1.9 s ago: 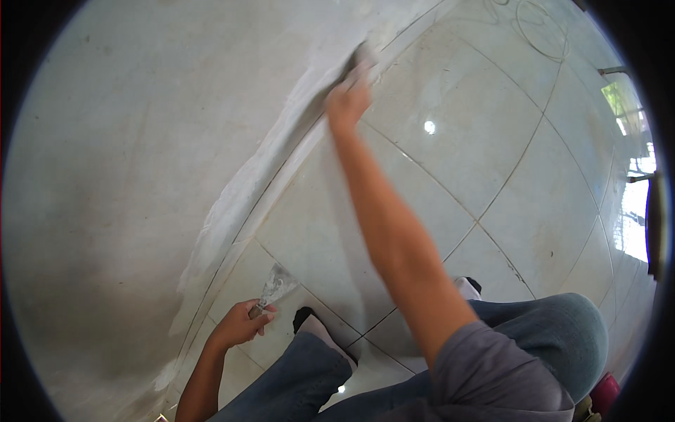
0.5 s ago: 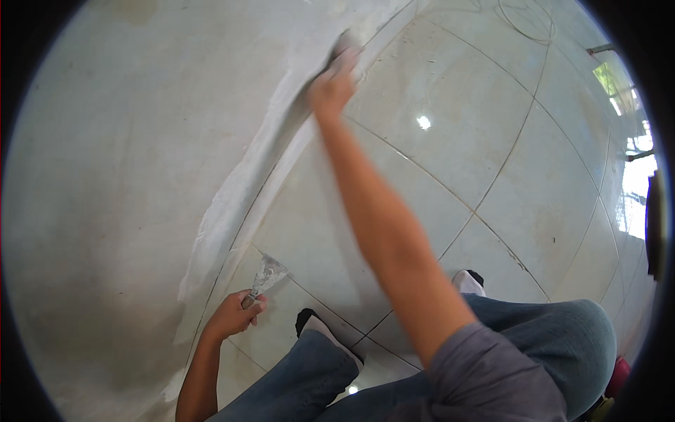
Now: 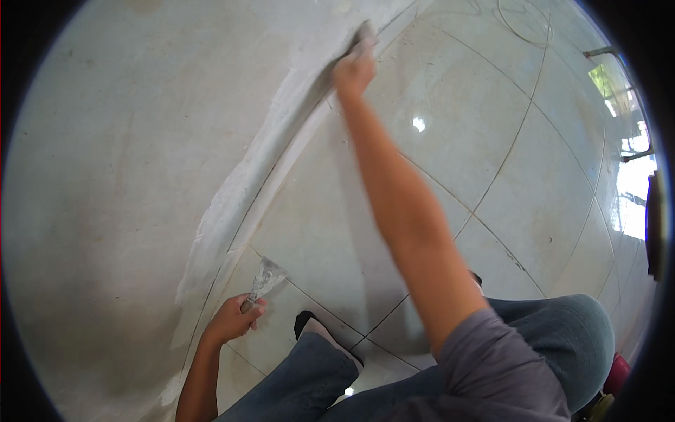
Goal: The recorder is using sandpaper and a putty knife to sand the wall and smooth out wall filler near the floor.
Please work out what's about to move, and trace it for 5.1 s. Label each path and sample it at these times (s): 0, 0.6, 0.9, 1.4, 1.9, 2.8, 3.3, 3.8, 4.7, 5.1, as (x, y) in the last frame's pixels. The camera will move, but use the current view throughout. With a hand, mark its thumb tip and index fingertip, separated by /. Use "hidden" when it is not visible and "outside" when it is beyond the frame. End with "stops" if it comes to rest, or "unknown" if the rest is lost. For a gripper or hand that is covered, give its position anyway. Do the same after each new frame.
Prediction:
grey folded sandpaper: (365, 35) (369, 33) (327, 62) (316, 73) (350, 58) (339, 24) (347, 22) (342, 17) outside (331, 41)
wooden-handled putty knife: (262, 286) (262, 285) (263, 285) (263, 285) (264, 282) (266, 276) (272, 275) (273, 276) (287, 242) (163, 195)
left hand: (266, 309)/(265, 306) (267, 308)/(266, 305) (263, 310)/(262, 307) (264, 309)/(263, 307) (265, 309)/(264, 306) (268, 303)/(267, 298) (271, 304)/(268, 299) (271, 302)/(268, 297) (282, 277)/(279, 266) (142, 244)/(133, 207)
right hand: (355, 58)/(371, 38) (354, 55)/(372, 39) (313, 96)/(325, 71) (294, 106)/(312, 84) (334, 80)/(343, 67) (316, 58)/(334, 35) (310, 55)/(323, 30) (337, 55)/(352, 30) (273, 19)/outside (311, 68)/(312, 32)

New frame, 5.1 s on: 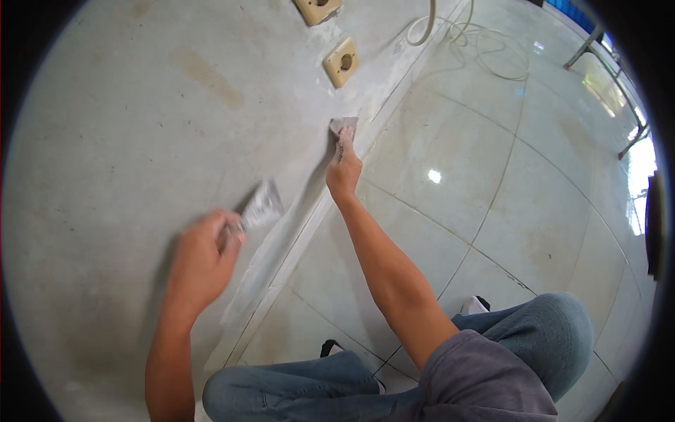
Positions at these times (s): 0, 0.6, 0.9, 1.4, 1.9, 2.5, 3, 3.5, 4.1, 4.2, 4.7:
grey folded sandpaper: (344, 128) (331, 120) (320, 112) (367, 88) (395, 84) (326, 132) (357, 100) (341, 40) (316, 55) (278, 100) (335, 54)
wooden-handled putty knife: (251, 214) (229, 159) (214, 157) (233, 177) (242, 189) (246, 184) (246, 186) (250, 185) (243, 187) (241, 189) (248, 183)
left hand: (235, 237)/(230, 219) (206, 169)/(194, 166) (195, 173)/(181, 172) (210, 192)/(198, 191) (226, 199)/(214, 197) (230, 193)/(218, 192) (230, 196)/(218, 194) (232, 196)/(221, 194) (230, 196)/(219, 196) (227, 197)/(217, 197) (230, 194)/(220, 190)
right hand: (333, 147)/(331, 122) (314, 140)/(316, 112) (321, 134)/(319, 113) (357, 103)/(362, 86) (388, 92)/(389, 83) (338, 136)/(345, 118) (348, 119)/(351, 99) (323, 61)/(324, 42) (313, 80)/(311, 55) (289, 121)/(278, 97) (325, 74)/(322, 54)

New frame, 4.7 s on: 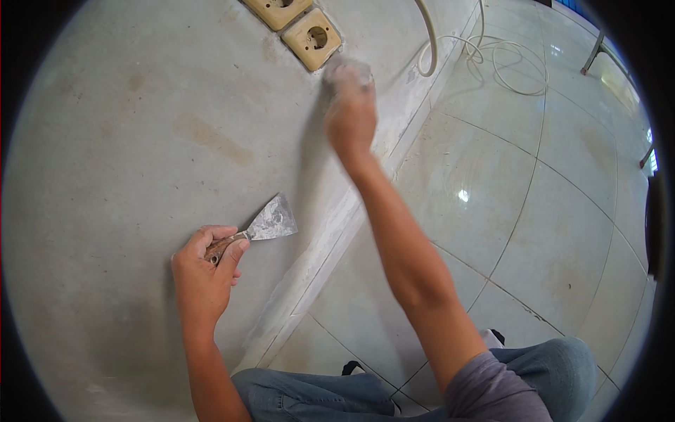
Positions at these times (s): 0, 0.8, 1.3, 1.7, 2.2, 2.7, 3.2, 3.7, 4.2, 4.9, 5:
grey folded sandpaper: (349, 76) hidden hidden (326, 136) (306, 123) (344, 144) (318, 194) (380, 126) (332, 205) (351, 167) (379, 133)
wooden-handled putty knife: (258, 228) (246, 237) (247, 236) (246, 238) (242, 238) (245, 239) (248, 237) (247, 224) (254, 238) (259, 240) (258, 245)
right hand: (339, 99)/(335, 76) (355, 103)/(342, 97) (350, 117)/(341, 116) (335, 155)/(322, 132) (314, 151)/(300, 123) (351, 168)/(344, 142) (335, 206)/(323, 181) (373, 135)/(382, 119) (324, 217)/(335, 198) (345, 181)/(356, 165) (374, 145)/(382, 135)

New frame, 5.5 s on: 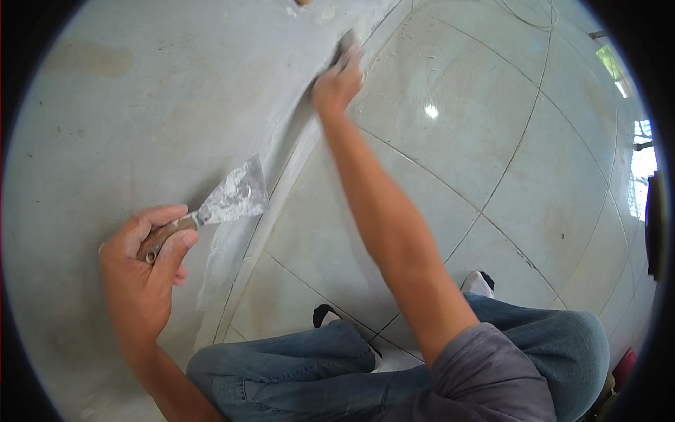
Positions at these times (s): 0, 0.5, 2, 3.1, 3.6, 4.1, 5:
grey folded sandpaper: (349, 45) (321, 84) (309, 114) (269, 174) (305, 116) (331, 83) (297, 132)
wooden-handled putty knife: (214, 208) (217, 197) (182, 201) (180, 204) (183, 206) (177, 209) (187, 200)
left hand: (186, 232)/(178, 213) (191, 222)/(183, 205) (161, 225)/(151, 209) (159, 226)/(150, 211) (162, 222)/(153, 211) (157, 225)/(149, 214) (156, 227)/(146, 212)
right hand: (340, 63)/(355, 43) (320, 101)/(333, 72) (297, 146)/(309, 117) (265, 197)/(268, 169) (293, 144)/(305, 117) (319, 107)/(332, 85) (285, 152)/(299, 123)

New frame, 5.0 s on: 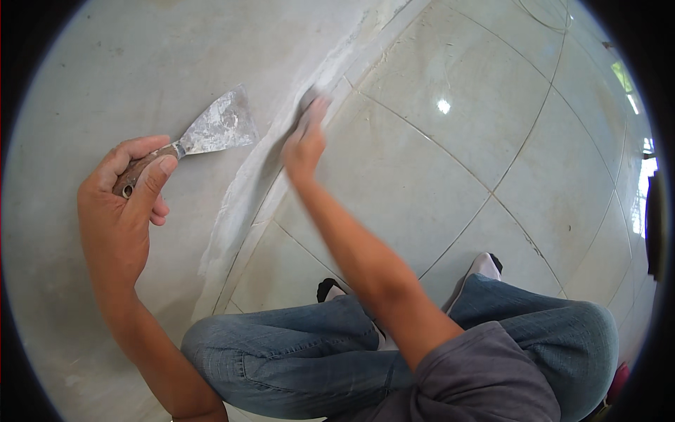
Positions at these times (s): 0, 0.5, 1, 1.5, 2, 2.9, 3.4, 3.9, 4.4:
grey folded sandpaper: (314, 100) (288, 138) (308, 103) (327, 119) (304, 164) (309, 183) stops
wooden-handled putty knife: (197, 138) (188, 126) (187, 140) (255, 90) (328, 152) (423, 25) (426, 16) (409, 35) (376, 70)
left hand: (159, 161)/(152, 150) (160, 151)/(151, 139) (158, 160)/(151, 149) (231, 129)/(236, 119) (303, 176)/(304, 178) (296, 178)/(303, 185) (296, 184)/(303, 194) (298, 184)/(302, 195) (298, 179)/(302, 189)
right hand: (301, 119)/(316, 91) (284, 158)/(292, 124) (309, 127)/(311, 97) (352, 113)/(353, 94) (324, 152)/(311, 154) (419, 21)/(411, 31) (420, 11)/(420, 23) (399, 31)/(402, 49) (368, 69)/(376, 82)

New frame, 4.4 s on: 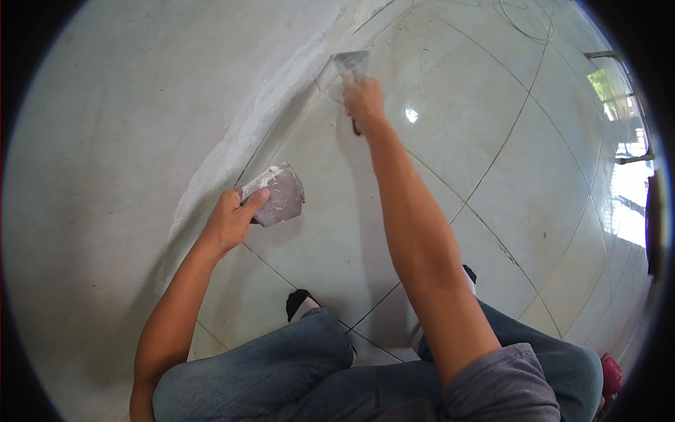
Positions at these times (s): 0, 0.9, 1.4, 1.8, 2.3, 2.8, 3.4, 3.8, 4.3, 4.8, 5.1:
grey folded sandpaper: (275, 195) (276, 196) (273, 194) (271, 197) (265, 200) (260, 203) (266, 206) (262, 206) (260, 208) (256, 210) (262, 212)
wooden-handled putty knife: (353, 77) (361, 72) (360, 82) (344, 92) (333, 106) (290, 140) (318, 120) (308, 127) (302, 127) (305, 145) (313, 115)
left hand: (266, 190)/(269, 200) (266, 191)/(268, 203) (265, 188)/(264, 199) (264, 191)/(261, 205) (259, 193)/(250, 211) (259, 196)/(246, 213) (262, 199)/(251, 214) (259, 199)/(249, 214) (257, 201)/(246, 215) (255, 207)/(244, 220) (259, 207)/(247, 221)
right hand: (345, 76)/(352, 90) (346, 70)/(352, 88) (347, 81)/(352, 97) (335, 91)/(338, 105) (325, 106)/(330, 120) (291, 140)/(300, 149) (306, 122)/(315, 133) (301, 128)/(311, 139) (298, 128)/(308, 137) (298, 144)/(306, 158) (305, 115)/(310, 129)

